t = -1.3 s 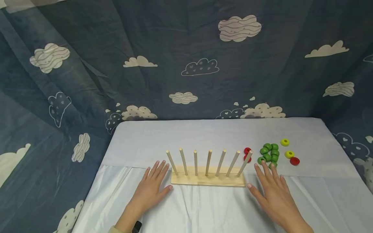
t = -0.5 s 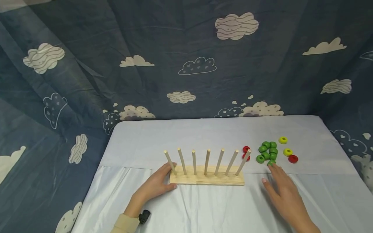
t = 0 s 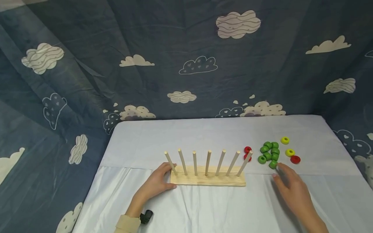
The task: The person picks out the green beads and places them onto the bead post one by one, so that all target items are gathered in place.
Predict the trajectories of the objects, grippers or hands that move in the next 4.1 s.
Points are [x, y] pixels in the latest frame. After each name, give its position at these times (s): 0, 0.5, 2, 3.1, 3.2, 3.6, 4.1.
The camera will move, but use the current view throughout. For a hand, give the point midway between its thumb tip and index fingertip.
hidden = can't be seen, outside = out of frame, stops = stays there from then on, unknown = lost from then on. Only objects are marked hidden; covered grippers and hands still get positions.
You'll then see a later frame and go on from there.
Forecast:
green wooden bead: [273, 164] [272, 164] [265, 155] [257, 138] [256, 137] [250, 132] [234, 129]
right hand: [280, 168] [277, 164] [269, 154] [260, 139] [259, 138] [253, 133] [239, 132]

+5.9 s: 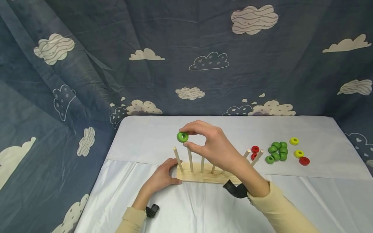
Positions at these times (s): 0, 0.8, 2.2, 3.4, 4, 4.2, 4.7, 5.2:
green wooden bead: [182, 137] [174, 144] [182, 170] stops
right hand: [188, 139] [180, 147] [182, 148] [202, 185] [220, 192] [228, 193] [251, 183] [273, 171]

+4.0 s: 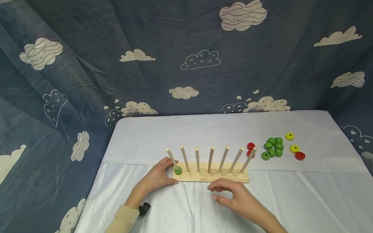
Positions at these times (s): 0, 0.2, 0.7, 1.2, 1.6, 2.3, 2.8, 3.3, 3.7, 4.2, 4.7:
right hand: [215, 191] [223, 191] [246, 180] [268, 168] [272, 159] [271, 156] [270, 156] [270, 158] stops

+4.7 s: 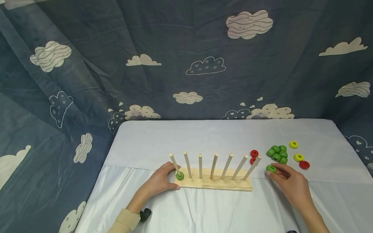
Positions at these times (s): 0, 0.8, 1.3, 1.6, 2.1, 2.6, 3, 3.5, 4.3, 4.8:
green wooden bead: [271, 169] [271, 155] [271, 146] [270, 142] [264, 137] [253, 135] [242, 134] [224, 137] [197, 140] [181, 145]
right hand: [274, 168] [274, 155] [274, 147] [273, 143] [267, 139] [256, 137] [244, 137] [228, 141] [201, 144] [185, 147]

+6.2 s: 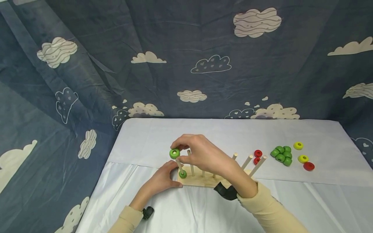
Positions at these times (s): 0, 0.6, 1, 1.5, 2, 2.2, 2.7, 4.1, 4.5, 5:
green wooden bead: [175, 153] [182, 172] stops
right hand: [180, 155] [184, 153] [189, 166] [202, 184] [217, 194] [224, 193] [244, 195] [290, 173] [293, 167] [292, 162]

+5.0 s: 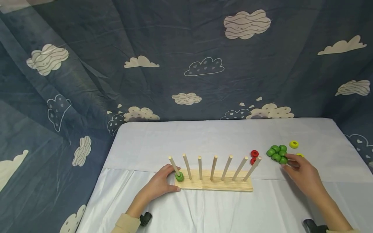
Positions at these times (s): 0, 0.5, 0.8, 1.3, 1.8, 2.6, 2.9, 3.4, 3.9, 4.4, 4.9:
green wooden bead: [283, 161] [282, 162] [283, 163] [284, 167] [280, 165] [273, 158] [273, 156] [271, 151] [270, 147] [265, 142] [257, 139]
right hand: [288, 161] [286, 162] [287, 163] [288, 167] [283, 164] [276, 157] [276, 155] [275, 151] [274, 147] [271, 144] [264, 142]

